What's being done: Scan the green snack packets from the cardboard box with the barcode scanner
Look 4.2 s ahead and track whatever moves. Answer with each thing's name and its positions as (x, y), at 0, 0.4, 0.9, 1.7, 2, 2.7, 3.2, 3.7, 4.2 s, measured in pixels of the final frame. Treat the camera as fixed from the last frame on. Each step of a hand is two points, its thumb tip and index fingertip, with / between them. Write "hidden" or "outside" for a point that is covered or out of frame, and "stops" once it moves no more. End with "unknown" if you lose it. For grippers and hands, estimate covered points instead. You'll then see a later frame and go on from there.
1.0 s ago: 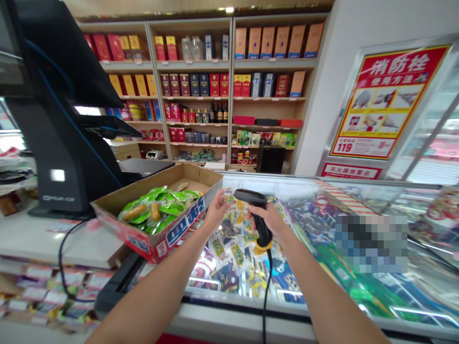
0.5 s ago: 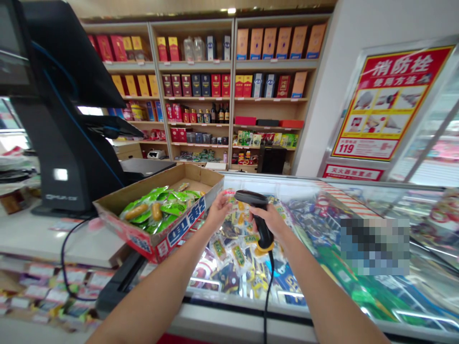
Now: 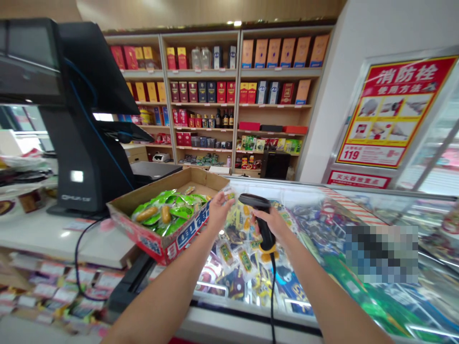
black barcode scanner: (262, 217) (230, 195) (267, 207) (284, 208) (281, 210) (279, 210) (275, 218) (271, 219) (269, 219)
small clear snack packet: (227, 194) (173, 187) hidden hidden hidden hidden hidden hidden hidden
left hand: (235, 199)/(229, 193) (167, 190)/(174, 181) (231, 193)/(229, 191) (259, 203)/(256, 202) (249, 201)/(244, 206) unknown
right hand: (251, 210)/(252, 217) (218, 191)/(222, 195) (257, 200)/(258, 205) (275, 201)/(275, 209) (272, 202)/(274, 211) (270, 203)/(271, 212) (266, 211)/(265, 217) (260, 214)/(262, 224) (259, 215)/(260, 225)

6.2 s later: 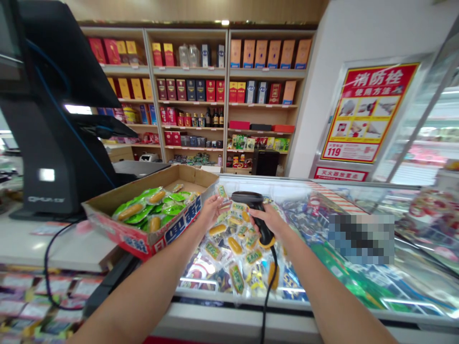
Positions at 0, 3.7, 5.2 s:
black barcode scanner: (257, 214) (258, 212) (258, 204)
right hand: (247, 210)/(250, 217) (249, 212)/(253, 219) (248, 201)/(250, 204)

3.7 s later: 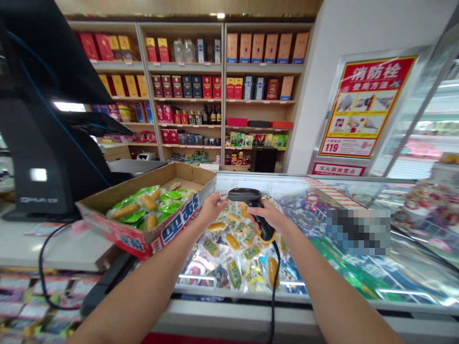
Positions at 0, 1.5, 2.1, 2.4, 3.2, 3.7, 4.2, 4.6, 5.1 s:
black barcode scanner: (255, 208) (255, 200) (253, 209) (254, 208) (253, 210) (233, 195) (231, 191) (260, 206) (258, 209)
small clear snack packet: hidden (221, 224) (221, 197) (221, 197) (222, 198) (202, 178) hidden hidden hidden
right hand: (246, 208)/(251, 215) (246, 197)/(247, 200) (244, 206)/(246, 210) (243, 206)/(246, 209) (242, 207)/(247, 213) (222, 192)/(225, 196) (220, 188)/(222, 191) (249, 201)/(252, 205) (247, 204)/(249, 209)

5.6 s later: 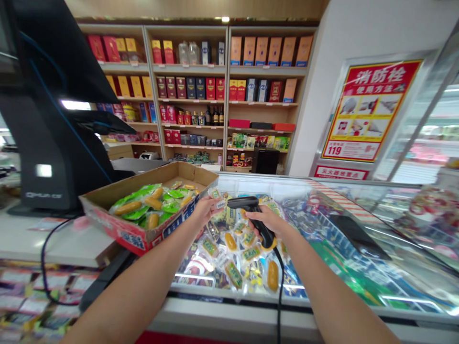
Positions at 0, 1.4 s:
black barcode scanner: (255, 216) (248, 205)
small clear snack packet: (220, 204) (204, 185)
left hand: (221, 199)/(218, 197) (213, 184)/(210, 185)
right hand: (244, 214)/(246, 216) (236, 203)/(241, 207)

